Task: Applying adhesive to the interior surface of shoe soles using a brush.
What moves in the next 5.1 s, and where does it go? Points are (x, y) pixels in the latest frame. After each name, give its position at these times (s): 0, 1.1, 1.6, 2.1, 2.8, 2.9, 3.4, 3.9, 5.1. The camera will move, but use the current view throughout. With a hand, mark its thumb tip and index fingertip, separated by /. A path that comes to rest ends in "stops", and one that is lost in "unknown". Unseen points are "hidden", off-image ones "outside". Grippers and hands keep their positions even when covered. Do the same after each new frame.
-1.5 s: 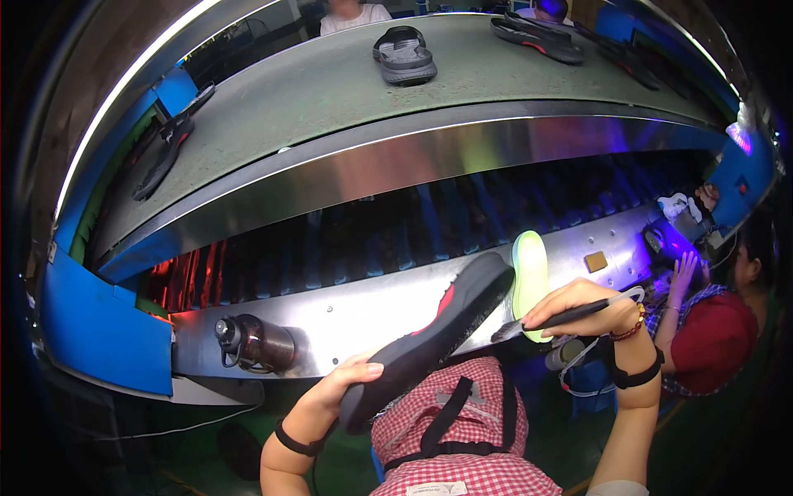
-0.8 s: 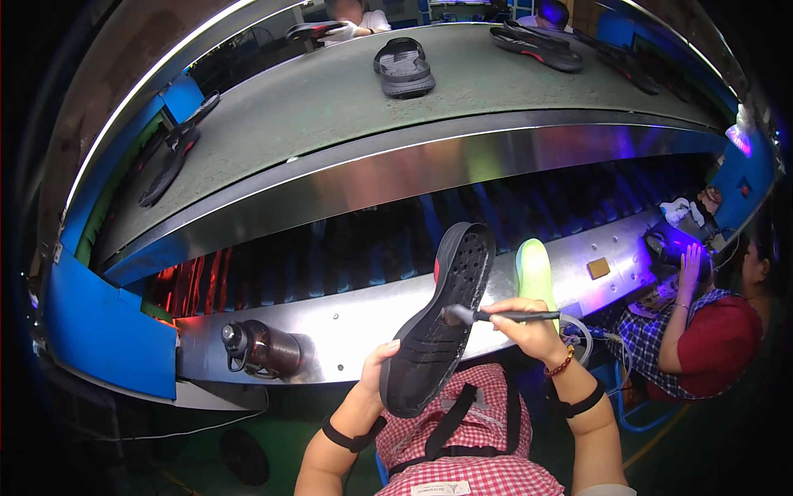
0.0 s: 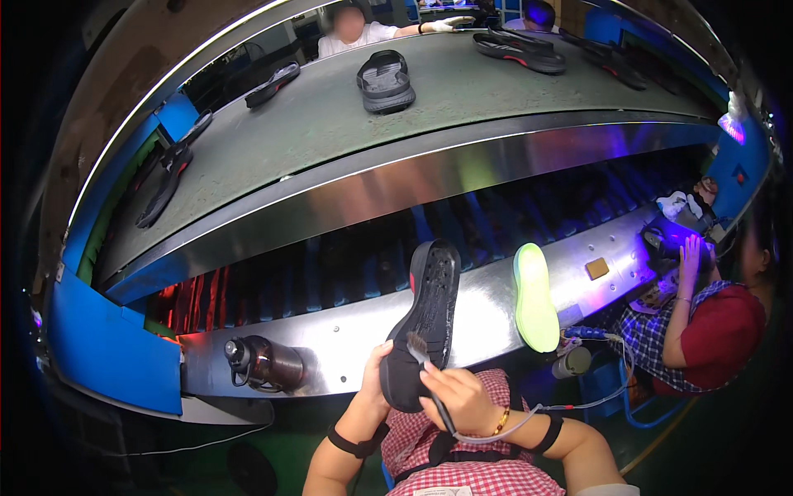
black shoe sole with red accent: (423, 325) (426, 325) (425, 323) (421, 322) (424, 323) (419, 323) (421, 323) (362, 302) (156, 203)
black shoe sole with red accent: (385, 82) (385, 82) (385, 82) (385, 82) (385, 82) (385, 82) (385, 82) (385, 82) (310, 83)
glue brush with black handle and feed tube: (431, 382) (448, 371) (448, 384) (447, 397) (469, 381) (465, 378) (456, 378) (547, 330) (540, 324)
left hand: (389, 344)/(417, 339) (389, 340)/(421, 329) (395, 334)/(424, 325) (392, 335)/(421, 325) (384, 337)/(420, 327) (380, 336)/(416, 326) (370, 338)/(415, 329) (302, 351)/(349, 325) (375, 124)/(352, 104)
right hand: (429, 396)/(431, 373) (445, 388)/(442, 370) (452, 406)/(445, 386) (457, 420)/(442, 406) (468, 388)/(458, 380) (470, 384)/(461, 375) (464, 400)/(452, 397) (576, 332)/(561, 324) (538, 331)/(529, 322)

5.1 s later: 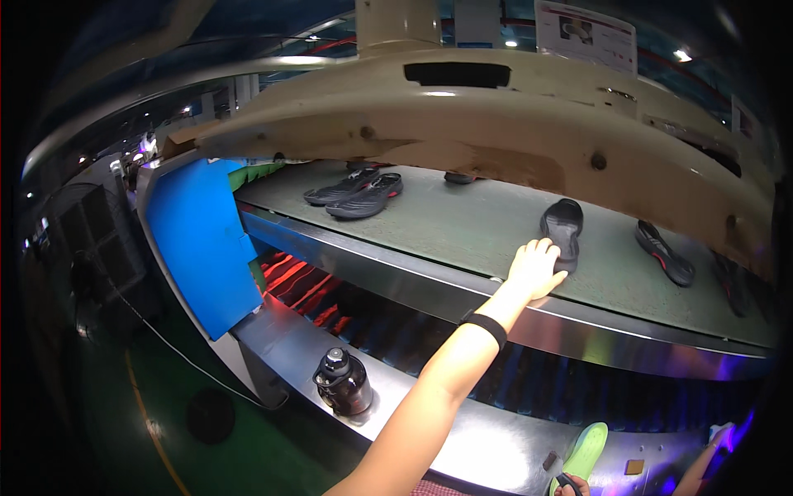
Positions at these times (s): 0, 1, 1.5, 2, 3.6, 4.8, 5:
black shoe sole with red accent: (561, 233) (519, 430) (491, 457) stops
glue brush with black handle and feed tube: (569, 484) (545, 470) (531, 461) (533, 445) (526, 456) (500, 460) (502, 459)
left hand: (562, 274)/(554, 249) (464, 435)/(487, 432) (460, 433)/(504, 444) (461, 431)/(513, 444) (461, 426)/(503, 435) (472, 432)/(503, 442) (469, 431)/(501, 441)
right hand: (564, 488)/(561, 479) (581, 474)/(580, 464) (530, 464)/(532, 455) (531, 447)/(532, 440) (516, 457)/(519, 444) (491, 463)/(494, 448) (493, 461)/(497, 447)

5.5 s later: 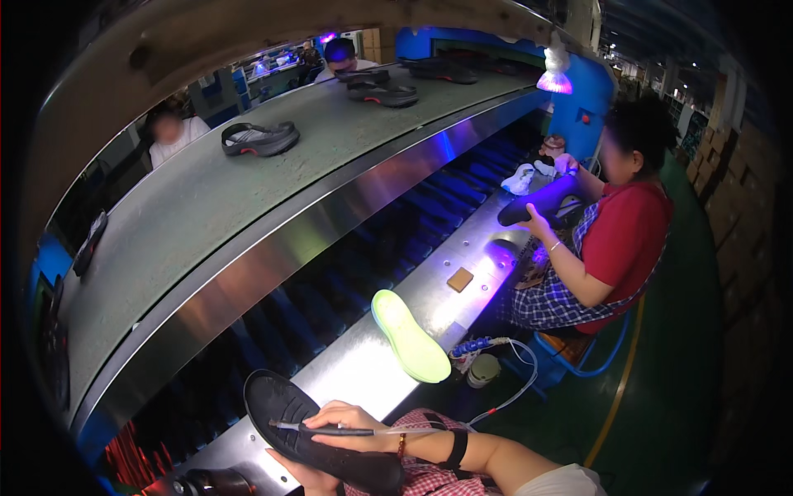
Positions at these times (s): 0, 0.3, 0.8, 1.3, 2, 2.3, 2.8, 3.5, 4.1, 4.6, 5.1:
black shoe sole with red accent: (317, 440) (323, 426) (322, 424) (296, 426) (255, 439) (243, 440) (234, 441) (230, 429) (285, 373) (349, 407) (350, 416)
glue brush with black handle and feed tube: (325, 430) (334, 409) (342, 435) (350, 431) (362, 449) (367, 451) (384, 445) (373, 432) (383, 443) (388, 447) (383, 425)
left hand: (267, 447)/(300, 414) (271, 437)/(307, 405) (270, 436)/(304, 402) (249, 445)/(289, 400) (232, 466)/(253, 414) (220, 469)/(242, 419) (210, 473)/(227, 419) (200, 465)/(222, 405) (278, 460)/(300, 409) (314, 451)/(348, 429) (305, 455)/(343, 438)
right hand: (322, 436)/(310, 422) (330, 420)/(321, 408) (342, 442)/(331, 434) (349, 444)/(335, 435) (364, 463)/(352, 456) (370, 465)/(357, 459) (380, 456)/(363, 448) (376, 446)/(361, 438) (384, 463)/(361, 457) (397, 456)/(380, 460) (392, 438)/(374, 441)

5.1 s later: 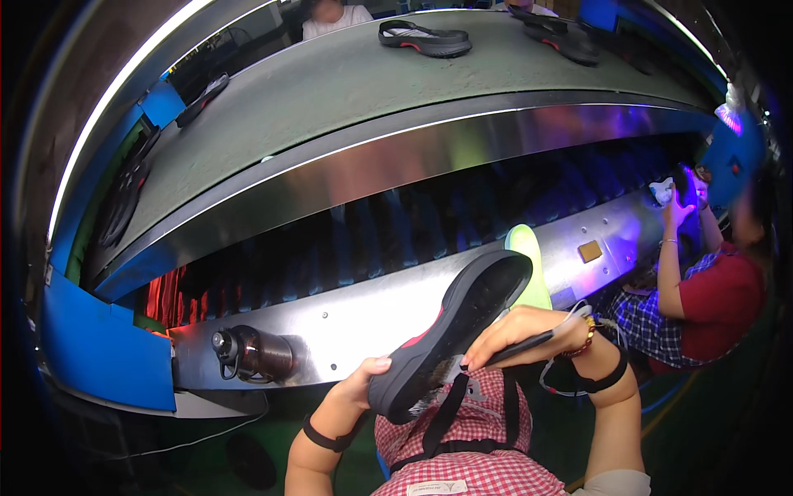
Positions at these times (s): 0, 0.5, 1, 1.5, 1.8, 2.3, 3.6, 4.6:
black shoe sole with red accent: (450, 335) (431, 327) (421, 322) (401, 321) (407, 324) (415, 332) (367, 320) (349, 307)
glue brush with black handle and feed tube: (496, 357) (514, 348) (501, 328) (518, 353) (468, 333) (464, 329) (476, 353) (484, 350)
left hand: (386, 360)/(426, 355) (353, 349)/(400, 334) (330, 355)/(375, 340) (303, 334)/(348, 320) (350, 305)/(405, 290) (354, 311)/(416, 295) (294, 331)/(355, 274) (270, 321)/(333, 257)
right hand: (497, 374)/(478, 370) (508, 360)/(492, 353) (502, 346)/(489, 335) (512, 371)/(503, 355) (461, 343)/(455, 332) (447, 337)/(444, 329) (469, 370)/(460, 360) (486, 361)/(476, 350)

